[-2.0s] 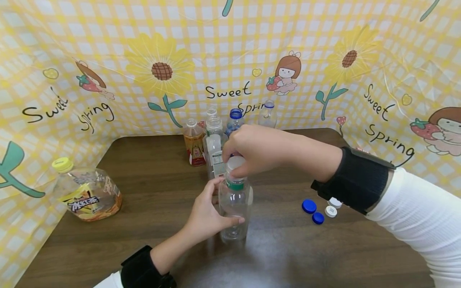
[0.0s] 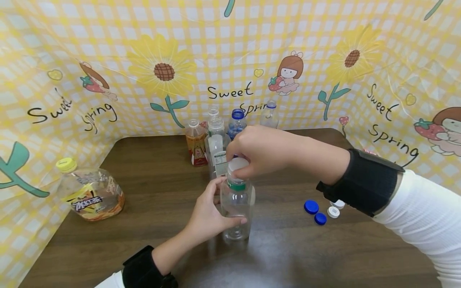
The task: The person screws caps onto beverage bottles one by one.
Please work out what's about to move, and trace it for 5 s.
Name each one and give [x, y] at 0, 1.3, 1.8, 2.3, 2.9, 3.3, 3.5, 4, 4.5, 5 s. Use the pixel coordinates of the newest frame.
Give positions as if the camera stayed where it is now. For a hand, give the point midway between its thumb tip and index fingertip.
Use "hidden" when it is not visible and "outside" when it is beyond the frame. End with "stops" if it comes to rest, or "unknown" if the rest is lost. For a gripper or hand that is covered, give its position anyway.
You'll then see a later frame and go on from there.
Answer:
clear bottle with green neck band: [237, 206] [238, 209] [236, 208] [230, 204] [220, 201] [213, 202] [211, 202] [178, 178] [143, 153] [125, 155]
wide white bottle cap: [238, 166] [238, 171] [237, 170] [227, 165] [215, 164] [207, 165] [204, 165] [165, 144] [129, 120] [107, 122]
left hand: [230, 197] [231, 199] [229, 198] [222, 195] [212, 193] [205, 194] [202, 194] [169, 171] [133, 146] [114, 146]
right hand: [226, 170] [227, 172] [226, 173] [233, 166] [257, 186] [260, 206] [261, 211] [260, 213] unknown

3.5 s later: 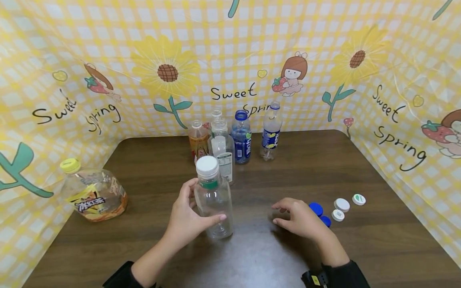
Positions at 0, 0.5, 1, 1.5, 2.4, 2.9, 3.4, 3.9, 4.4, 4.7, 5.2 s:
clear bottle with green neck band: [214, 204] [181, 179] [146, 154] [128, 156] stops
wide white bottle cap: [207, 166] [168, 145] [133, 121] [110, 123] stops
small tea bottle with orange-red label: [200, 145] [200, 145] [200, 145] [200, 145] [200, 145] [199, 145] [200, 144] [200, 145] [195, 147] [190, 155] [196, 178]
left hand: [205, 196] [172, 173] [136, 147] [118, 147] [169, 137] [188, 134] [193, 134] [193, 135] [188, 135] [184, 144] [191, 167]

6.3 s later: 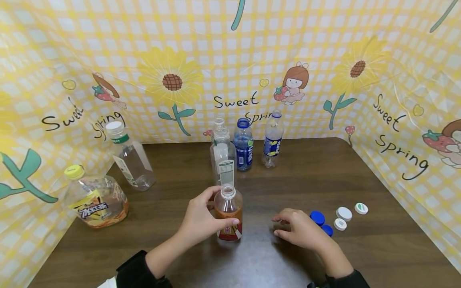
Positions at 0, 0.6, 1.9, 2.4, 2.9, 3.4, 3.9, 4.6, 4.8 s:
small tea bottle with orange-red label: [229, 214] [234, 215] [235, 215] [234, 215] [235, 215] [236, 215] [237, 215] [241, 215] [242, 215]
small white cap with printed code: [340, 224] [340, 224] [339, 224] [339, 223] [338, 223] [335, 218] [315, 209] [257, 189] [246, 186]
left hand: [225, 203] [230, 204] [231, 203] [231, 204] [231, 203] [232, 204] [233, 203] [236, 202] [238, 201]
right hand: [266, 225] [275, 224] [324, 220] [326, 223] [324, 223] [323, 219] [301, 211] [247, 193] [237, 190]

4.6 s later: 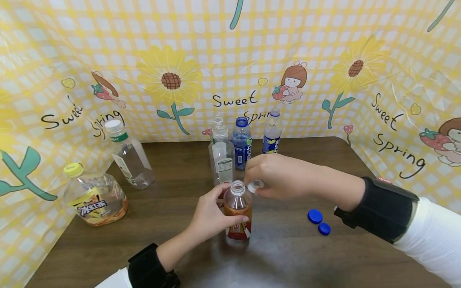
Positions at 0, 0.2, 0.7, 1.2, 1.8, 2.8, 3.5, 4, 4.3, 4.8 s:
small white cap with printed code: [254, 186] [243, 183] [240, 185] [240, 185] [242, 187] [245, 189] [245, 190] [244, 193] [244, 191] [242, 189]
left hand: [234, 200] [236, 199] [238, 199] [239, 200] [238, 202] [243, 203] stops
right hand: [245, 190] [235, 188] [230, 188] [231, 188] [234, 188] stops

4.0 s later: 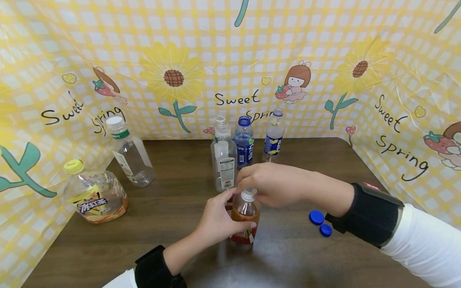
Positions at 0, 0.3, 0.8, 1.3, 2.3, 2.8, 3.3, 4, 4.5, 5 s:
small tea bottle with orange-red label: [246, 218] [247, 219] [247, 217] [247, 215] [242, 211] [237, 213] [224, 214] [179, 209] [163, 195] [152, 184]
small white cap with printed code: [249, 194] [248, 192] [247, 189] [247, 187] [242, 184] [236, 187] [221, 188] [168, 183] [152, 170] [142, 160]
left hand: [243, 204] [244, 205] [245, 203] [244, 201] [238, 198] [234, 201] [218, 202] [171, 196] [153, 183] [143, 171]
right hand: [239, 193] [238, 194] [238, 192] [237, 188] [254, 192] [259, 207] [259, 211] stops

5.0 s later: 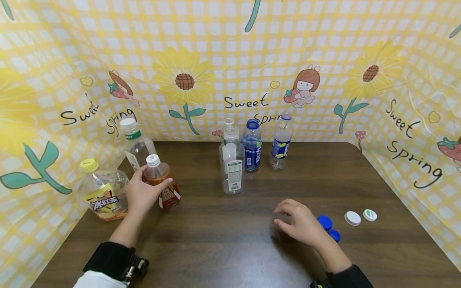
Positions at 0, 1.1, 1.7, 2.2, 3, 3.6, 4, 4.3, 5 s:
clear bottle with white label: [232, 161] [232, 161] [232, 161] [232, 161] [233, 161] [234, 162] [235, 163] [235, 167] [239, 181]
left hand: [153, 171] [150, 165] [166, 153] [216, 159] [223, 157] [224, 159] [226, 160] [225, 164] [230, 179]

